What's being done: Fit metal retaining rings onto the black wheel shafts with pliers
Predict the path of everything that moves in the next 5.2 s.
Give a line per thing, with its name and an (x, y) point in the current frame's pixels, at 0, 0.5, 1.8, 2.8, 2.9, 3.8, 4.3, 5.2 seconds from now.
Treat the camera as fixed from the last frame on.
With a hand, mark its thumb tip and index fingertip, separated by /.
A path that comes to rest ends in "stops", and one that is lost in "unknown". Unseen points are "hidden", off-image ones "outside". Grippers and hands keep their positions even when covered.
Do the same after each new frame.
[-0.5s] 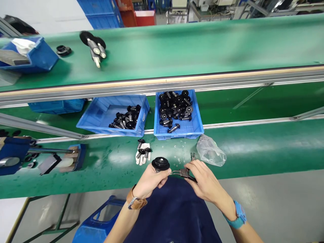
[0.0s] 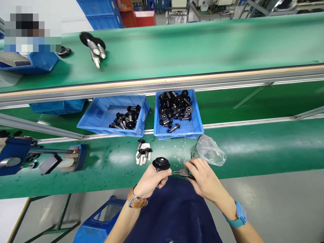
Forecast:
black-handled pliers: (186, 173) (193, 172) (188, 171) (189, 172) (189, 173) (189, 172) (187, 173) (183, 172)
small metal retaining ring: (172, 173) (178, 169) (168, 165) (167, 165) (167, 165) (168, 165) (166, 167) (165, 163)
left hand: (173, 169)/(165, 175) (171, 170)/(165, 173) (168, 166)/(164, 165) (166, 165)/(163, 165) (166, 166)/(163, 165) (166, 166)/(164, 164) (166, 168)/(171, 165) (162, 164)/(166, 160)
right hand: (189, 174)/(183, 164) (195, 172)/(191, 167) (190, 176)/(185, 169) (192, 177)/(186, 172) (193, 177)/(186, 171) (193, 176)/(186, 172) (190, 174)/(184, 170) (186, 181)/(181, 172)

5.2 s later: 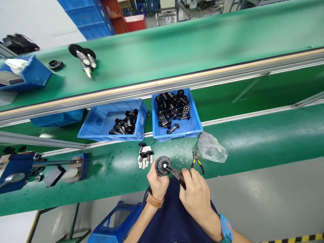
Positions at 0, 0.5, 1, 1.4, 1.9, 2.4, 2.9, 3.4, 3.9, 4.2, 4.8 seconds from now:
black wheel shaft: (163, 166) (164, 165) (163, 162) (162, 165) (164, 165) (164, 165) (163, 165) (163, 166) (163, 165) (158, 167) (141, 162)
black-handled pliers: (178, 175) (178, 174) (179, 171) (204, 160) (209, 163) stops
yellow-handled pliers: (196, 161) (196, 161) (196, 161) (196, 161) (196, 160) (193, 163) (182, 171) (182, 172) (181, 173) (184, 166) (193, 161)
left hand: (162, 167)/(166, 161) (165, 167)/(167, 160) (167, 165)/(168, 162) (170, 165)/(169, 163) (170, 166)/(169, 161) (165, 166)/(167, 161) (164, 166)/(167, 161) (164, 165)/(167, 161) (164, 165)/(167, 161) (160, 167)/(159, 165) (143, 161)/(142, 161)
right hand: (188, 181)/(182, 173) (187, 179)/(181, 172) (181, 176)/(182, 167) (203, 162)/(207, 162) (191, 168)/(199, 163) (190, 169)/(189, 164) (184, 176)/(183, 170) (185, 177)/(184, 170) (186, 174)/(184, 174) (183, 168)/(185, 168) (164, 159)/(165, 158)

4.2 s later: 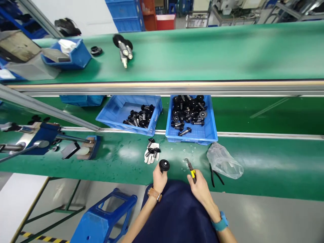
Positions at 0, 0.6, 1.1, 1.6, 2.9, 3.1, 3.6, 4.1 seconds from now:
black wheel shaft: (164, 165) (147, 156) (144, 154) (150, 145) (154, 162) (155, 162) (154, 160) (156, 163)
yellow-handled pliers: (192, 171) (200, 168) stops
white work glove: (152, 154) (152, 154) (152, 154) (152, 154) (161, 157) (161, 157) stops
black wheel shaft: (156, 151) (156, 151) (157, 150) (162, 140) stops
left hand: (166, 166)/(166, 164) (149, 156)/(148, 155) (150, 154)/(148, 155) (155, 142)/(154, 144) (158, 162)/(157, 155) (159, 163)/(157, 154) (159, 161)/(157, 154) (162, 164)/(160, 157)
right hand: (190, 173)/(191, 174) (169, 159)/(171, 159) (155, 151)/(156, 154) (161, 143)/(163, 143) (169, 163)/(157, 157) (169, 164)/(158, 157) (176, 168)/(163, 165) (175, 168)/(163, 163)

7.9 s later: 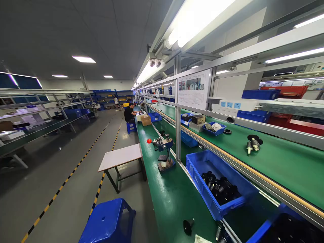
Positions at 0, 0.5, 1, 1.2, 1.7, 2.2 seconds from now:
black wheel shaft: hidden (214, 241) (209, 242) (208, 242) (194, 237) (199, 238)

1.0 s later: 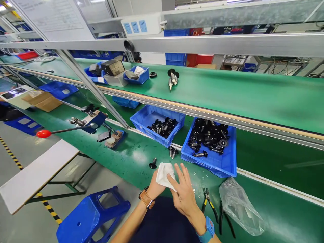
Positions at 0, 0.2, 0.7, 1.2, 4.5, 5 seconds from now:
black wheel shaft: (162, 169) (161, 169) (155, 172) (160, 168) (155, 167) outside
white work glove: (166, 175) (177, 175) (184, 177) (180, 174) hidden hidden
left hand: (172, 175)/(174, 172) (169, 172)/(169, 168) (162, 173)/(159, 173) (166, 169)/(163, 170) unknown
right hand: (175, 186)/(167, 176) (183, 180)/(178, 175) (188, 174)/(185, 174) (182, 179)/(186, 177) (155, 168)/(152, 168) outside

